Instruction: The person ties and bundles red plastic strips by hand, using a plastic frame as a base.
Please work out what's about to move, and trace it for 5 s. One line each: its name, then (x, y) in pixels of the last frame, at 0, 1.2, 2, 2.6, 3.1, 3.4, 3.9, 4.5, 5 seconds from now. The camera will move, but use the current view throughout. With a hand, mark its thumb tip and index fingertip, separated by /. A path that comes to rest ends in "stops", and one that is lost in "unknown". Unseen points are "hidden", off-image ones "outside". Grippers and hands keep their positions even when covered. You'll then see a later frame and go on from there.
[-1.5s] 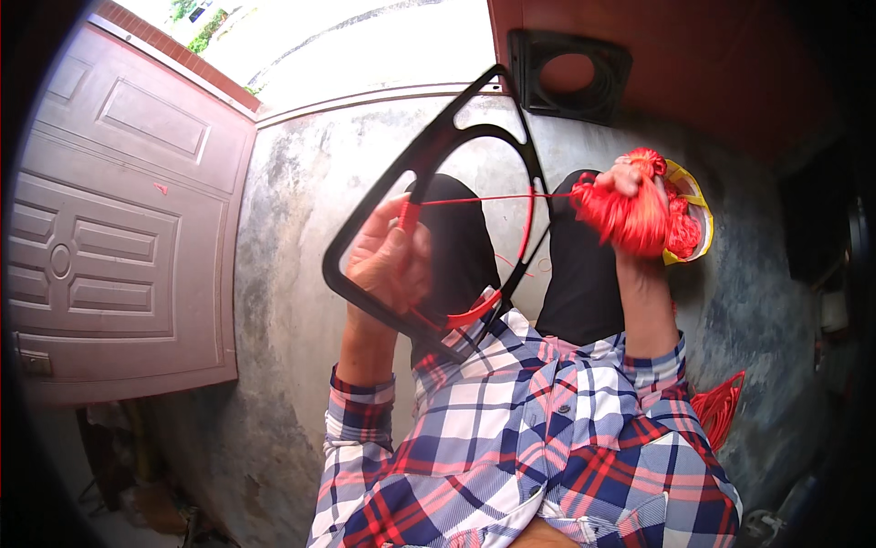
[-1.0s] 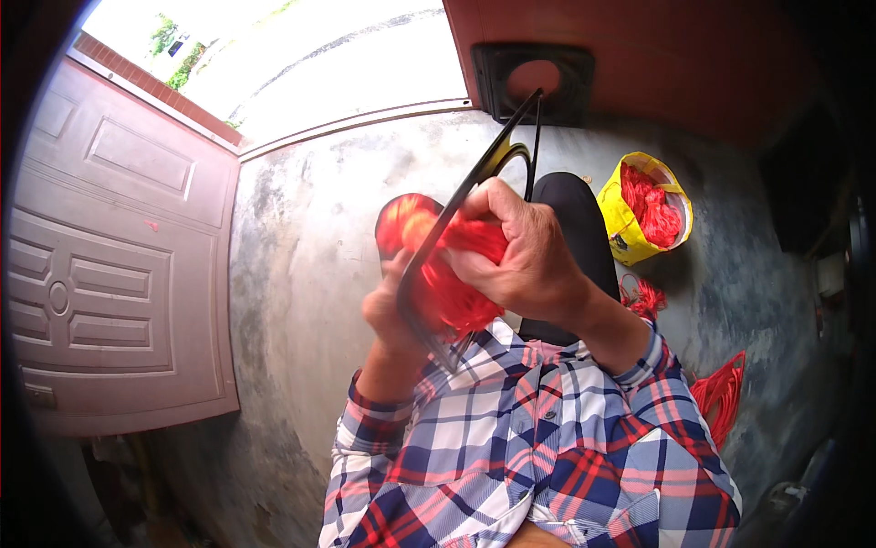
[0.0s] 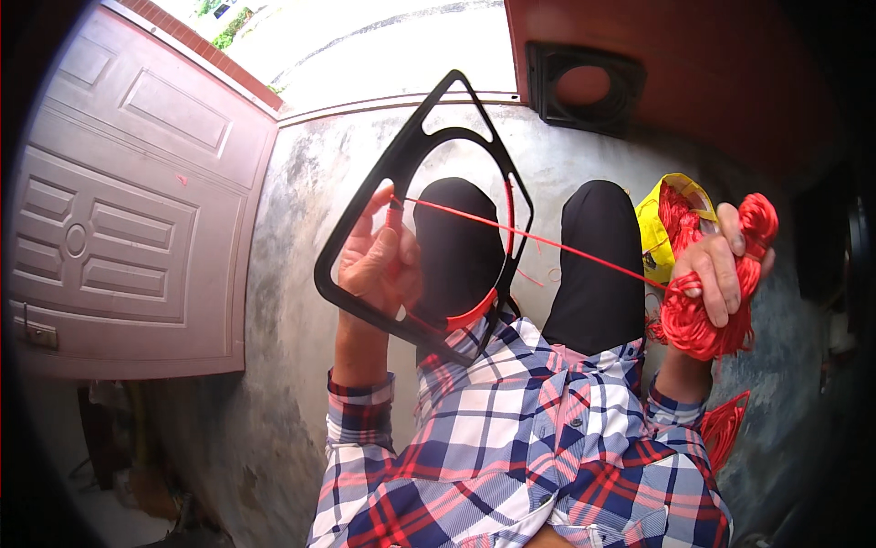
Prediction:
black plastic frame with red-wrapped ring: (441, 226) (573, 265) (456, 225) (513, 219) (514, 223) (462, 218) (478, 218) (573, 268) (485, 218)
knotted bundle of red plastic strips: (714, 285) (523, 261) (663, 249) (502, 256) (533, 230) (692, 232) (538, 269) (529, 259) (664, 215)
left hand: (383, 230)/(387, 186) (434, 240)/(496, 228) (385, 233)/(397, 194) (457, 246)/(493, 211) (384, 235)/(495, 212) (403, 222)/(417, 179) (370, 222)/(449, 192) (443, 218)/(519, 206) (435, 225)/(451, 181)
right hand: (766, 239)/(742, 244) (547, 192)/(507, 192) (699, 197)/(665, 212) (568, 219)/(534, 216) (579, 217)/(553, 211) (734, 181)/(701, 181) (553, 279)/(522, 216) (556, 203)/(501, 182) (711, 175)/(664, 175)

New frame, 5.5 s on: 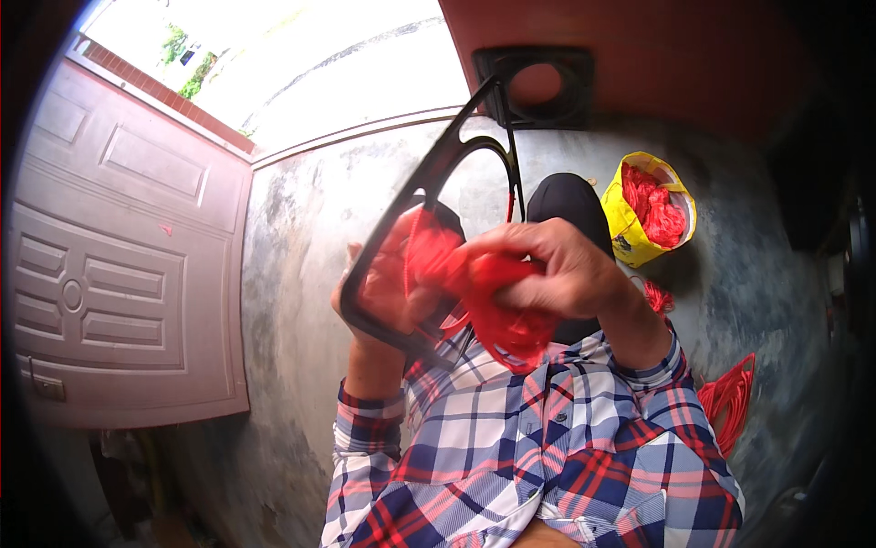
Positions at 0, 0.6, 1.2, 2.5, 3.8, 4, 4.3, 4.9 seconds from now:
black plastic frame with red-wrapped ring: (445, 230) (517, 243) (450, 235) (459, 228) (421, 239) (422, 232) (460, 228) (473, 242)
knotted bundle of red plastic strips: (486, 288) (464, 243) (614, 216) (463, 302) (587, 228) (510, 230) (448, 271) (500, 223)
left hand: (379, 260)/(400, 216) (383, 250)/(458, 219) (391, 250)/(421, 206) (368, 228)/(437, 213) (361, 248)/(373, 218) (335, 251)/(389, 217) (383, 253)/(441, 220) (335, 257)/(448, 236)
right hand: (499, 301)/(468, 257) (500, 192)/(459, 182) (636, 160)/(605, 167) (477, 317)/(454, 260) (601, 179)/(561, 186) (533, 221)/(497, 195) (461, 239)/(460, 219) (541, 201)/(512, 189)

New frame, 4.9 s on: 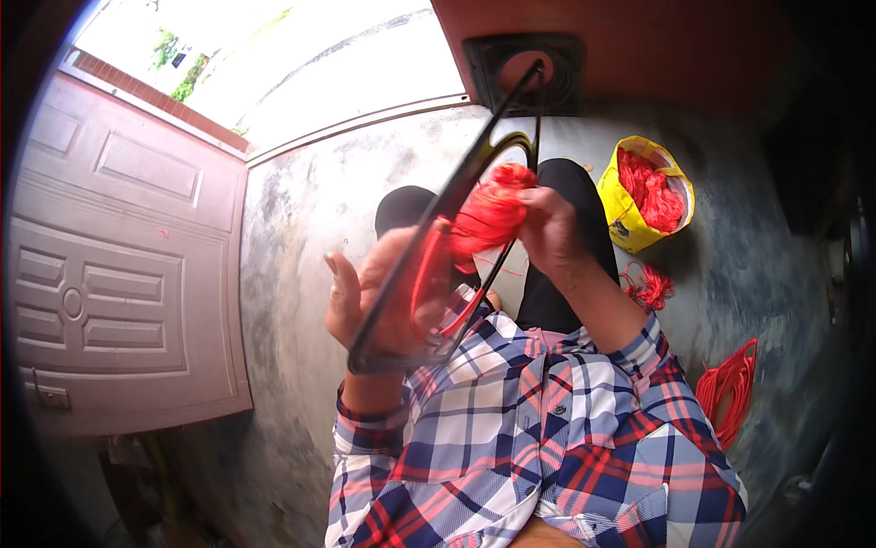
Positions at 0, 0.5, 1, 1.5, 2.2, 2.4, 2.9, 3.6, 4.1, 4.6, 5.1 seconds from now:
black plastic frame with red-wrapped ring: (458, 233) (429, 224) (429, 217) (450, 219) (510, 249) (469, 228) (397, 238) (425, 229) (449, 220) (415, 201) (483, 225)
knotted bundle of red plastic strips: (490, 212) (483, 287) (456, 292) (429, 260) (430, 254) (491, 233) (593, 213) (436, 239) (451, 242) (441, 171) (453, 156)
left hand: (317, 255)/(434, 228) (373, 236)/(378, 205) (321, 237)/(388, 199) (354, 229)/(413, 199) (341, 239)/(465, 220) (331, 241)/(434, 219) (328, 249)/(344, 220) (367, 251)/(389, 220) (394, 243)/(401, 211) (351, 256)/(368, 213) (428, 289)/(433, 262)
right hand: (531, 188)/(501, 176) (513, 237)/(460, 255) (459, 279)/(431, 232) (425, 249)/(437, 220) (469, 174)/(432, 173) (527, 180)/(502, 186) (602, 148)/(563, 162) (415, 230)/(407, 231) (434, 257)/(436, 254) (434, 155)/(421, 136) (525, 117)/(490, 114)

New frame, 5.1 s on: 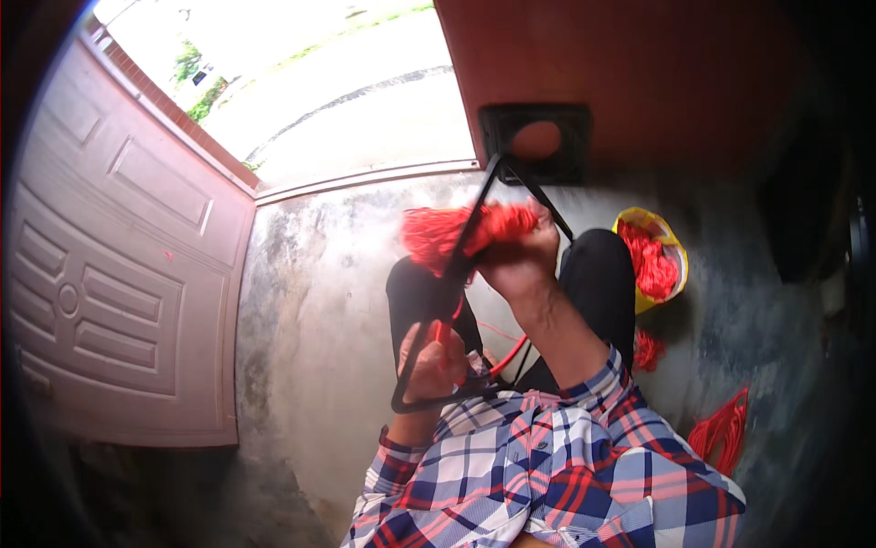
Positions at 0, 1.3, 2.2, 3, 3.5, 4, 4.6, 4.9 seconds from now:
black plastic frame with red-wrapped ring: (486, 295) (478, 310) (448, 320) (468, 315) (448, 322) (479, 317) (472, 317) (456, 316)
knotted bundle of red plastic strips: (465, 233) (590, 231) (500, 314) (435, 287) (530, 372) (441, 292) (481, 263) (507, 364)
left hand: (434, 347)/(440, 324) (436, 363)/(445, 356) (392, 305)/(401, 309) (435, 328)/(444, 309) (401, 320)/(410, 320) (441, 328)/(439, 328) (442, 332)/(444, 324) (421, 317)/(426, 316)
right hand: (529, 203)/(500, 199) (621, 202)/(593, 184) (482, 303)/(488, 312) (427, 311)/(431, 265) (546, 364)/(500, 349) (452, 302)/(436, 286) (510, 270)/(501, 234) (533, 350)/(497, 323)

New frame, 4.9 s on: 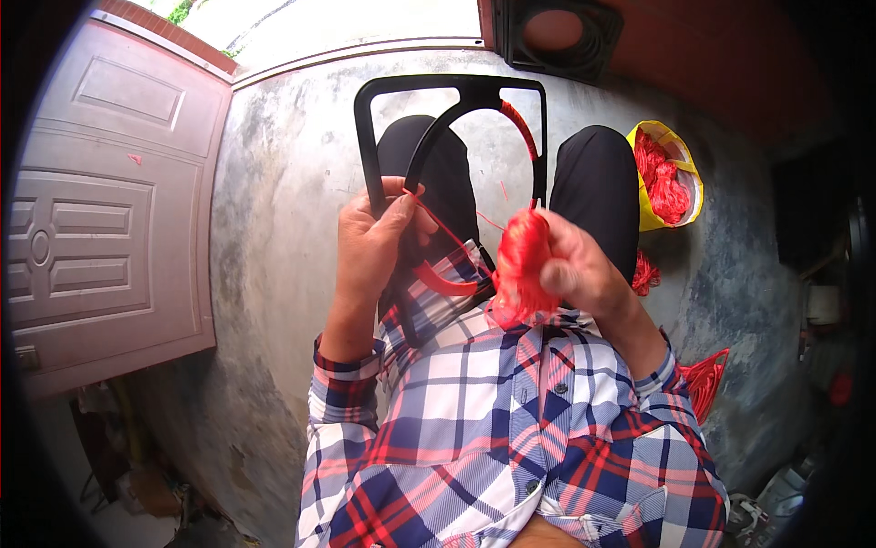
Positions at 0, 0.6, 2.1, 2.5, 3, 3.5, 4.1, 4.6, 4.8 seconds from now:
black plastic frame with red-wrapped ring: (458, 196) (481, 199) (488, 198) (465, 193) (480, 196) (498, 197) (471, 196) (442, 195) (484, 195)
knotted bundle of red plastic strips: (524, 267) (434, 156) (446, 147) (571, 143) (505, 175) (461, 139) (549, 215) (556, 167) (444, 158)
left hand: (411, 193)/(419, 193) (430, 216)/(437, 206) (449, 208)/(447, 205) (416, 196)/(416, 195) (433, 193)/(437, 198) (474, 206)/(462, 207) (418, 185)/(418, 182) (382, 195)/(393, 199) (432, 212)/(437, 201)
right hand: (565, 255)/(513, 211) (496, 167)/(489, 147) (467, 169)/(490, 115) (624, 136)/(591, 91) (486, 161)/(491, 146) (463, 168)/(490, 113) (593, 198)/(547, 153) (555, 145)/(546, 129) (454, 168)/(437, 146)

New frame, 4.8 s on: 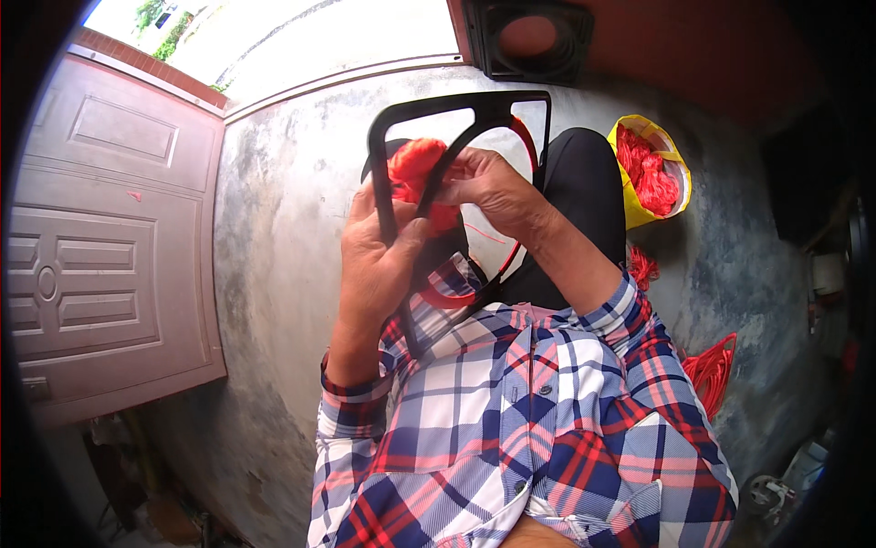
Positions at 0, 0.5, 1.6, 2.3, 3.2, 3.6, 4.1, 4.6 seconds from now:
black plastic frame with red-wrapped ring: (463, 210) (472, 210) (464, 211) (433, 215) (478, 208) (435, 210) (466, 208) (473, 210)
knotted bundle of red plastic strips: (422, 178) (438, 150) (417, 170) (617, 266) (435, 162) (608, 208) (462, 179) (442, 158)
left hand: (415, 230)/(419, 219) (433, 222)/(433, 210) (423, 230)/(426, 213) (378, 210)/(384, 210) (438, 224)/(450, 199) (386, 212)/(393, 212) (420, 214)/(419, 211) (433, 219)/(439, 192)
right hand: (431, 187)/(414, 167) (428, 181)/(444, 134) (459, 185)/(442, 164) (666, 274)/(602, 249) (437, 195)/(453, 142) (672, 190)/(594, 146) (455, 187)/(452, 165) (432, 186)/(442, 134)

